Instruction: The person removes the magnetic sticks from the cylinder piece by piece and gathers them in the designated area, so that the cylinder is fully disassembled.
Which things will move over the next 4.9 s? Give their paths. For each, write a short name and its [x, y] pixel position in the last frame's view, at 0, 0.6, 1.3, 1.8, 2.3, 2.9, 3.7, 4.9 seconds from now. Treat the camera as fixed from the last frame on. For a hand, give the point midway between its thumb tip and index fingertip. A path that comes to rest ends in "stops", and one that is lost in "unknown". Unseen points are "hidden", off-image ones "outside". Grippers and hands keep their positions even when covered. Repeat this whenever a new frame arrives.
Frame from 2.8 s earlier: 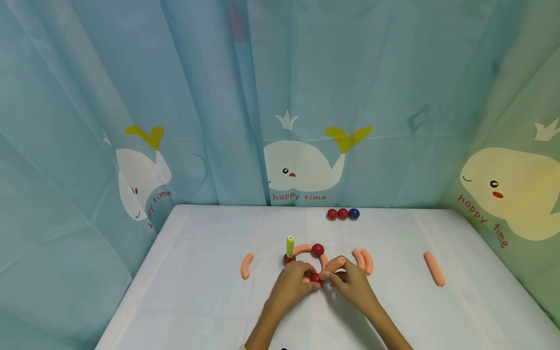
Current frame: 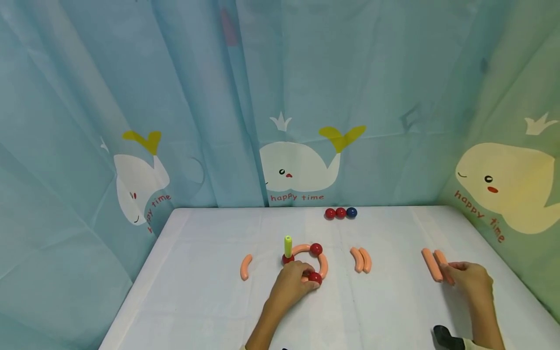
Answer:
straight lime green magnetic stick: [288, 246] [288, 246] [288, 246] [288, 246] [288, 246] [288, 246] [289, 249] [304, 251]
left hand: [328, 280] [328, 280] [328, 279] [320, 284] [295, 263] [297, 263] [298, 261] [299, 259]

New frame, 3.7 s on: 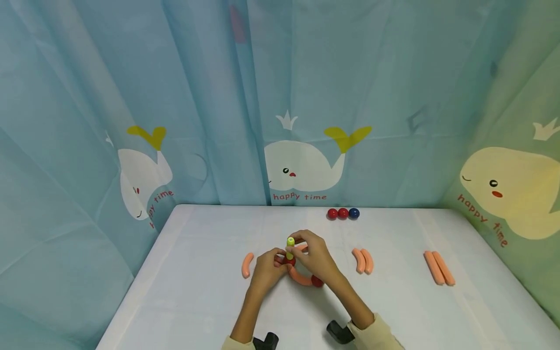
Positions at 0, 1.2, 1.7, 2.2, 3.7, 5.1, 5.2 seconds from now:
straight lime green magnetic stick: [291, 248] [306, 251] [306, 251] [309, 249] [397, 237] [449, 264] [449, 264]
right hand: [299, 245] [311, 254] [312, 254] [315, 252] [408, 236] [465, 267] [466, 268]

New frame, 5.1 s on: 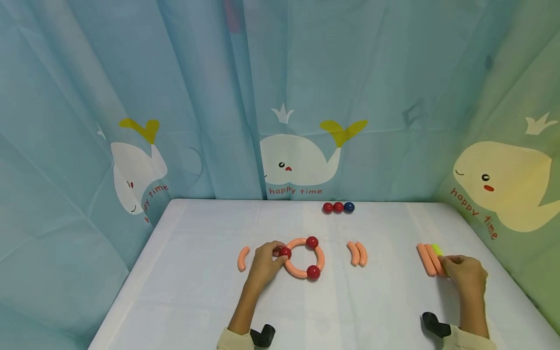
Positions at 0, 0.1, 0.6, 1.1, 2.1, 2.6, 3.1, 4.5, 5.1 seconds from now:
curved peach magnetic stick: [297, 241] [297, 241] [297, 241] [297, 241] [297, 241] [297, 241] [297, 241] [299, 241] [313, 252]
curved peach magnetic stick: [320, 258] [320, 258] [320, 258] [320, 258] [320, 258] [320, 258] [319, 251] [322, 259] [322, 285]
red magnetic ball: [285, 253] [285, 253] [285, 253] [285, 253] [285, 253] [285, 253] [285, 253] [287, 253] [298, 252]
red magnetic ball: [312, 242] [312, 242] [312, 242] [312, 242] [312, 242] [312, 242] [312, 242] [314, 244] [329, 261]
red magnetic ball: [313, 272] [313, 272] [313, 272] [313, 272] [313, 271] [313, 271] [314, 271] [316, 272] [304, 286]
right hand: [457, 260] [457, 260] [461, 260] [441, 234] [323, 273] [320, 274] [321, 273] [323, 246] [334, 266]

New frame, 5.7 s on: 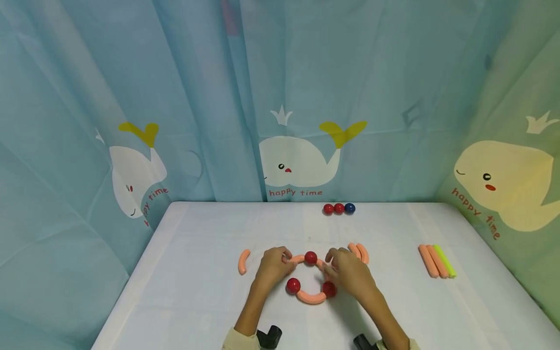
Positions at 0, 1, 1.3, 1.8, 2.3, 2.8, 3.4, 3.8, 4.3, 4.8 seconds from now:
curved peach magnetic stick: [293, 261] [293, 260] [293, 260] [290, 260] [290, 257] [263, 249] [233, 254] [236, 259] stops
left hand: [305, 262] [307, 261] [306, 261] [302, 261] [303, 258] [276, 250] [244, 254] [246, 256] [247, 256] [248, 243]
right hand: [333, 266] [320, 256] stops

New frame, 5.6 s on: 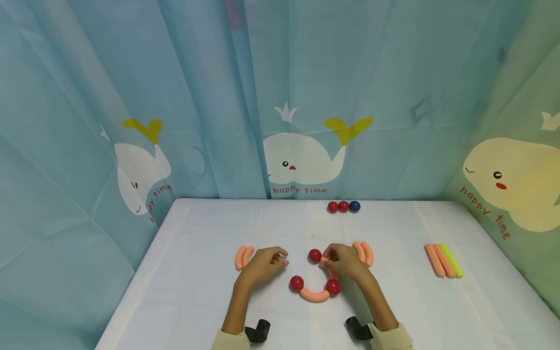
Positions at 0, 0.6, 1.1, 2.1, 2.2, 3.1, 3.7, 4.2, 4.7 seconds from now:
red magnetic ball: [315, 256] [315, 256] [315, 256] [312, 254] [311, 254] [307, 251] [312, 224] [317, 209] [320, 208]
left hand: [298, 260] [300, 260] [316, 255] [325, 256] [326, 255] [322, 252] [325, 225] [329, 210] [331, 206]

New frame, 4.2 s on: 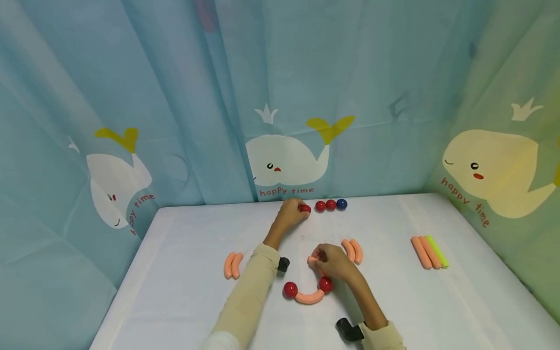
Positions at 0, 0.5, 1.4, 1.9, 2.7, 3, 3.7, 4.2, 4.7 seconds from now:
curved peach magnetic stick: [320, 265] [320, 266] [318, 265] [314, 262] [310, 264] [309, 262] [294, 265] stops
curved peach magnetic stick: [310, 298] [310, 299] [309, 298] [310, 296] [311, 298] [311, 298] [323, 281] stops
red magnetic ball: [326, 285] [326, 284] [325, 284] [322, 280] [322, 281] [321, 279] [310, 263] stops
red magnetic ball: [290, 290] [290, 290] [290, 290] [289, 292] [290, 295] [291, 295] [318, 299] stops
left hand: [317, 210] [319, 206] [311, 212] [307, 234] [297, 260] [296, 262] [299, 265] [306, 268] [306, 267]
right hand: [323, 262] [323, 261] [321, 261] [315, 259] [324, 270] [329, 278] [320, 261] stops

